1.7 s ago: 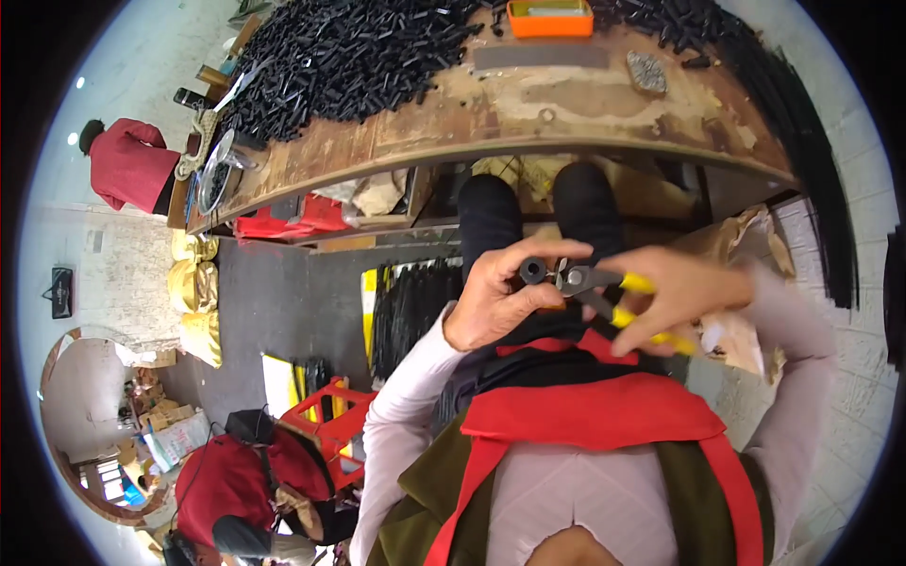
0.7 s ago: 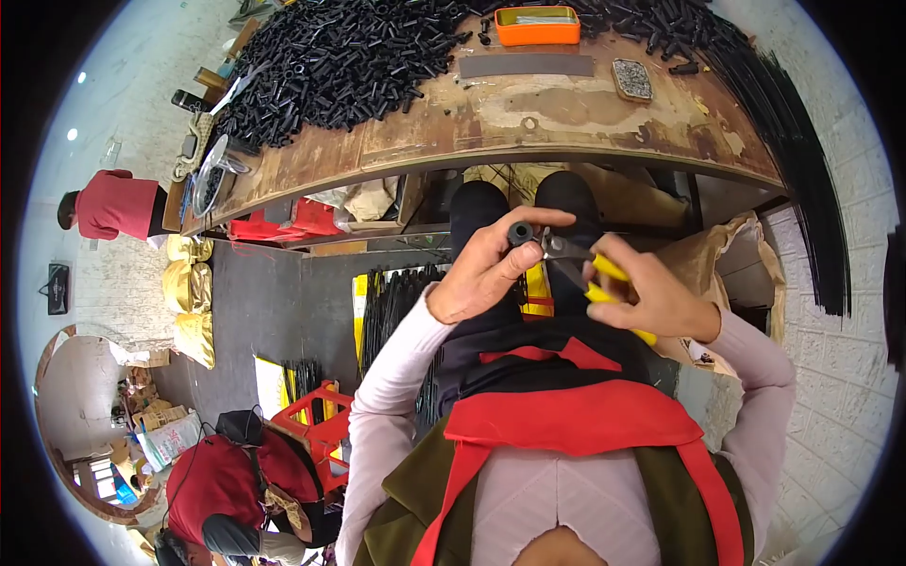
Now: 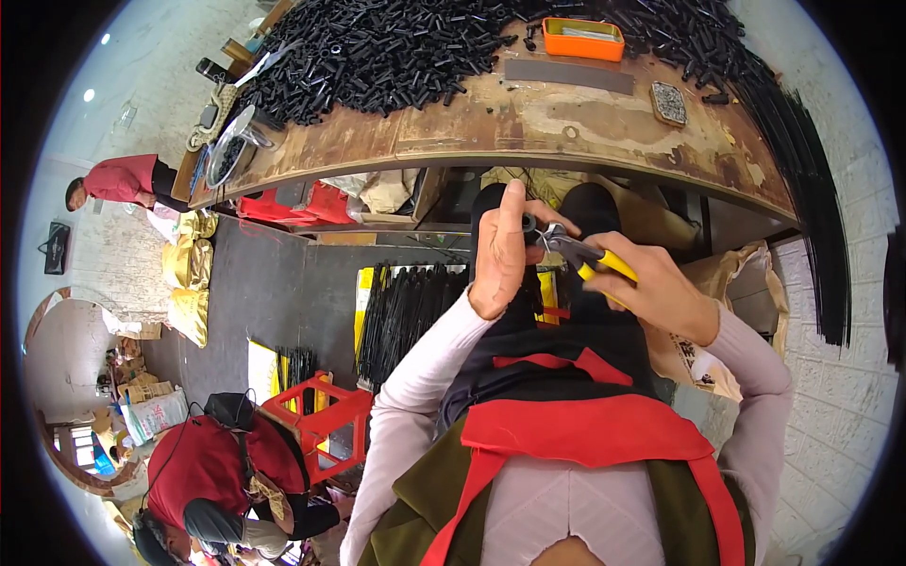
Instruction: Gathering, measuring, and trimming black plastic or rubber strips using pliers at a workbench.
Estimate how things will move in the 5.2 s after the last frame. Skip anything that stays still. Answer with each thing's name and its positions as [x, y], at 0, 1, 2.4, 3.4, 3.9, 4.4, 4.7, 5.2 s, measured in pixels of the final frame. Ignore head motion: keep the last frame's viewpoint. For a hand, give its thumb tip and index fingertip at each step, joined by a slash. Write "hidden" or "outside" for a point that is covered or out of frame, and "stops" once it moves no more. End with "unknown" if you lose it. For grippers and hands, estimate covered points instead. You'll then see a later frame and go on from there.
yellow-handled pliers: [592, 258] [589, 261] [674, 101] [690, 89] [644, 163] [618, 218] stops
black rib assembly with plastic hub: [529, 229] [526, 232] [595, 210] [585, 237] [560, 265] [557, 246] stops
left hand: [511, 178]/[569, 226] [500, 185]/[529, 236] [598, 210]/[602, 223] [585, 232]/[596, 237] [548, 219]/[572, 209] [541, 234]/[580, 209] stops
right hand: [591, 294]/[586, 261] [586, 276]/[596, 290] [682, 114]/[684, 101] [684, 101]/[689, 97] [622, 179]/[620, 182] [587, 239]/[578, 237] [586, 235]/[577, 235] [579, 241]/[573, 238]

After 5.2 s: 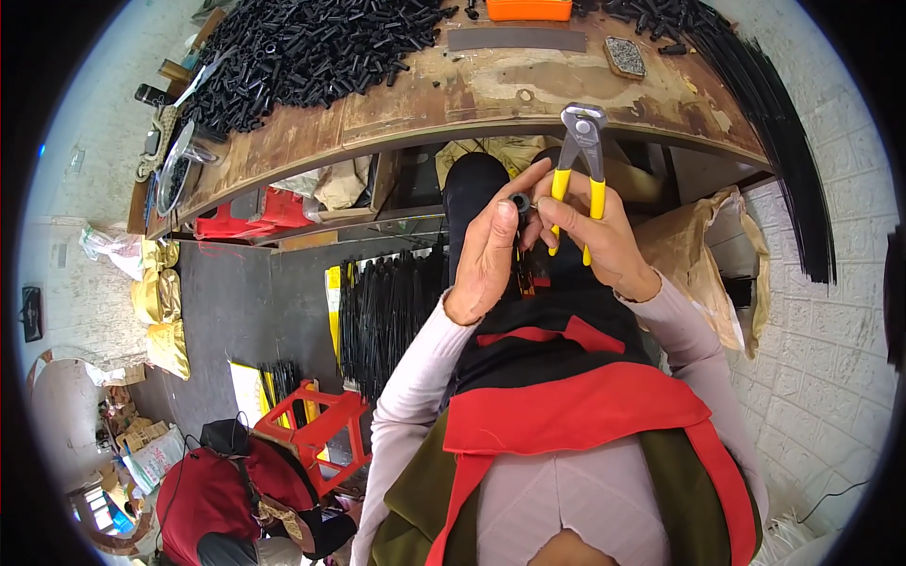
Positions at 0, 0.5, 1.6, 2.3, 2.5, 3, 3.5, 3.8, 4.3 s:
yellow-handled pliers: [579, 175] [575, 178] [596, 234] [612, 219] [594, 218] [594, 222] [713, 95] [706, 106] [706, 106]
black rib assembly with plastic hub: [521, 209] [522, 213] [531, 202] [532, 207] [517, 200] [522, 202] [288, 290] hidden hidden
left hand: [503, 198]/[542, 170] [503, 202]/[544, 174] [514, 188]/[545, 213] [509, 192]/[551, 210] [500, 181]/[555, 196] [501, 181]/[554, 197] [185, 202]/[211, 192] [352, 269]/[348, 258] [393, 325]/[401, 319]
right hand: [545, 206]/[538, 204] [546, 210]/[538, 210] [590, 243]/[573, 236] [604, 243]/[604, 249] [588, 239]/[599, 246] [590, 234]/[590, 221] [730, 107]/[730, 92] [721, 110]/[711, 94] [716, 103]/[717, 89]

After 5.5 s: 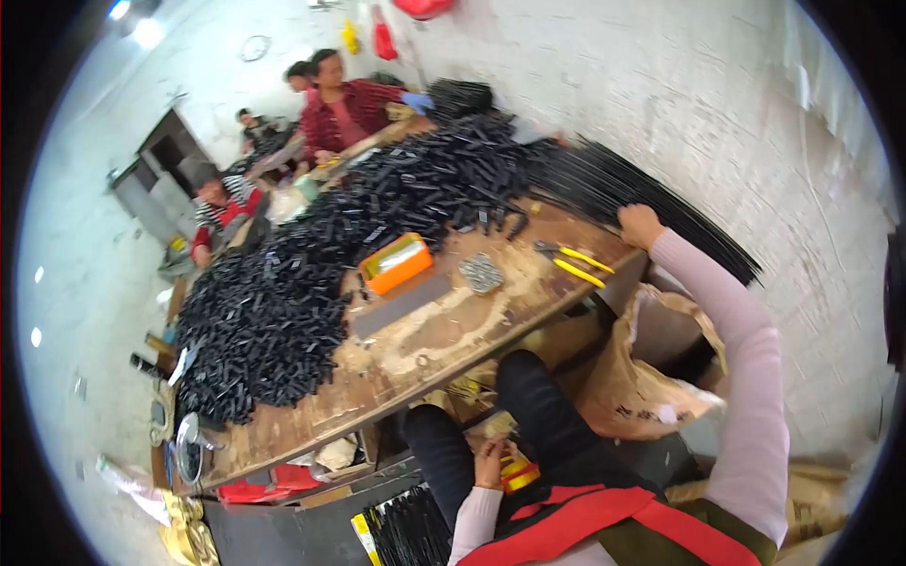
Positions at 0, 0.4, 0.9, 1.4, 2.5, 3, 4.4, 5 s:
bundle of thin black ribs: hidden hidden hidden hidden [560, 109] [323, 311] [391, 405] [370, 361]
left hand: [499, 441]/[505, 436] [503, 441]/[510, 435] [502, 436]/[509, 428] [499, 433]/[506, 425] [497, 428]/[507, 421] [364, 368]/[391, 351] [401, 430]/[435, 415] [360, 387]/[400, 365]
right hand: [624, 229]/[626, 225] [635, 223]/[636, 218] [639, 231]/[643, 222] [648, 213]/[649, 208] [537, 95]/[553, 104] [292, 274]/[294, 301] [344, 351]/[328, 364] [357, 369]/[346, 362]

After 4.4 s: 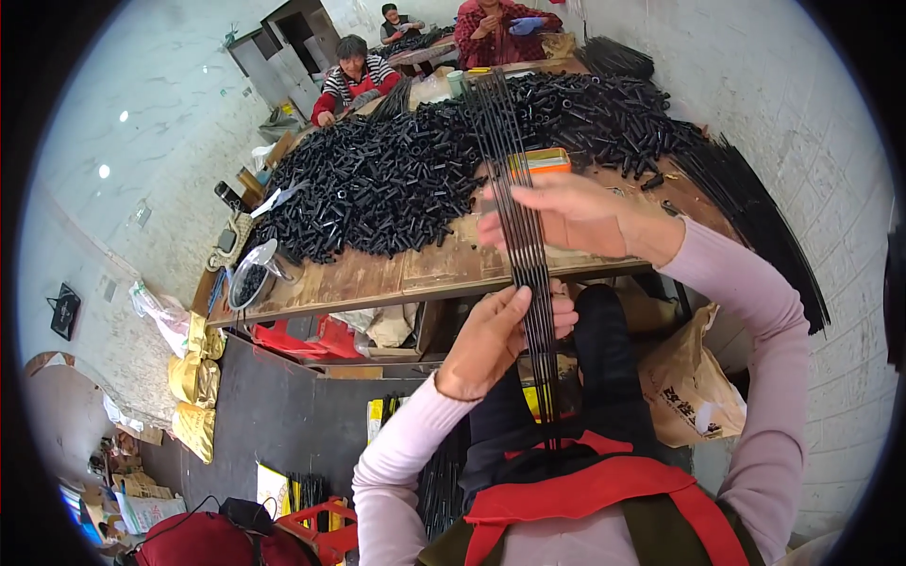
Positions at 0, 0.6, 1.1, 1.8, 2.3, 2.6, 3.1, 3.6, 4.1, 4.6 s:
bundle of thin black ribs: [524, 255] [515, 213] [539, 245] [528, 228] [535, 214] [525, 197] [522, 211] [524, 229] [524, 237] [521, 237]
thin silver wire: hidden hidden hidden hidden hidden hidden [529, 145] [545, 193] [538, 196] [533, 199]
left hand: [522, 283]/[552, 285] [495, 233]/[534, 231] [512, 188]/[534, 192] [521, 225]/[524, 213] [535, 245]/[538, 222] [532, 245]/[531, 202] [536, 241]/[542, 213] [529, 213]/[532, 199] [522, 210]/[526, 198] [521, 216]/[527, 202]
right hand: [509, 186]/[479, 198] [506, 211]/[490, 207] [546, 280]/[535, 278] [524, 285]/[515, 278] [556, 225]/[557, 223] [542, 161]/[545, 162] [545, 146]/[543, 144] [578, 209]/[538, 190] [577, 208]/[536, 188] [568, 207]/[547, 189]

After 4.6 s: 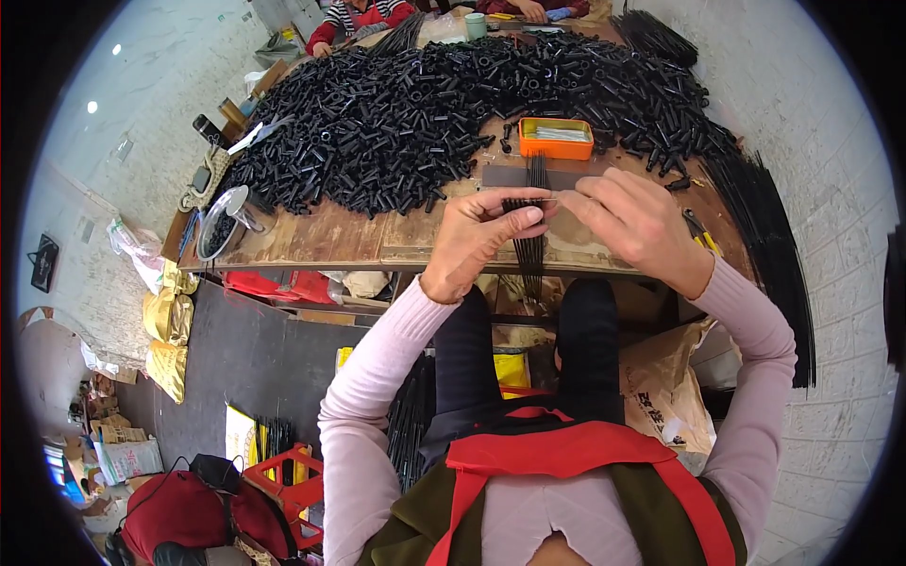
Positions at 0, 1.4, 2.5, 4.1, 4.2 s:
thin silver wire: [555, 200] [559, 204] [561, 289] [535, 175] [539, 185]
left hand: [534, 213]/[543, 195] [534, 223]/[544, 195] [538, 287]/[559, 241] [540, 276]/[541, 222] [538, 278]/[541, 226]
right hand: [594, 218]/[574, 194] [614, 222]/[591, 197] [566, 134]/[567, 131] [513, 251]/[513, 246] [516, 259]/[515, 252]

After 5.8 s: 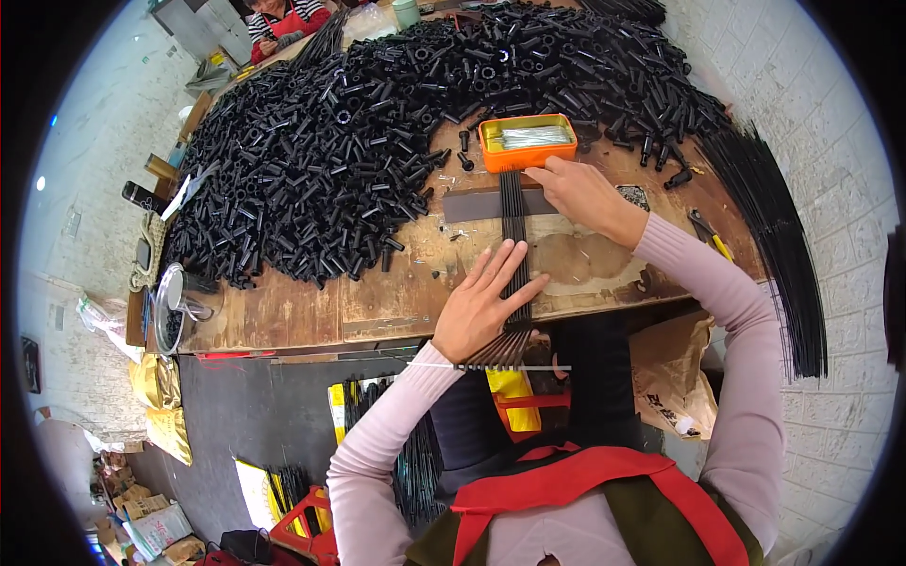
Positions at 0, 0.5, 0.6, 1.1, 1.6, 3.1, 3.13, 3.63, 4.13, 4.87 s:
bundle of thin black ribs: [515, 276] [515, 290] [517, 290] [517, 291] [514, 287] [517, 341] [517, 340] [519, 341] [521, 337] [524, 282]
thin silver wire: [490, 366] [492, 406] [493, 404] [509, 387] [505, 392] [504, 501] [504, 500] [516, 500] [529, 485] hidden
thin silver wire: [521, 170] [517, 172] [516, 172] [524, 172] [507, 175] [507, 191] [508, 190] [500, 190] [506, 187] hidden
left hand: [530, 324]/[546, 275] [508, 313]/[544, 277] [524, 318]/[544, 277] [525, 319]/[542, 277] [518, 315]/[541, 279] [514, 330]/[546, 297] [515, 331]/[546, 296] [515, 332]/[546, 296] [504, 333]/[546, 294] [528, 227]/[532, 212]
right hand: [551, 190]/[531, 172] [542, 180]/[526, 169] [536, 179]/[526, 169] [557, 173]/[558, 167] [525, 138]/[524, 134] [543, 187]/[527, 181] [543, 186]/[528, 180] [528, 183]/[523, 179] [545, 179]/[541, 174] [526, 350]/[506, 344]

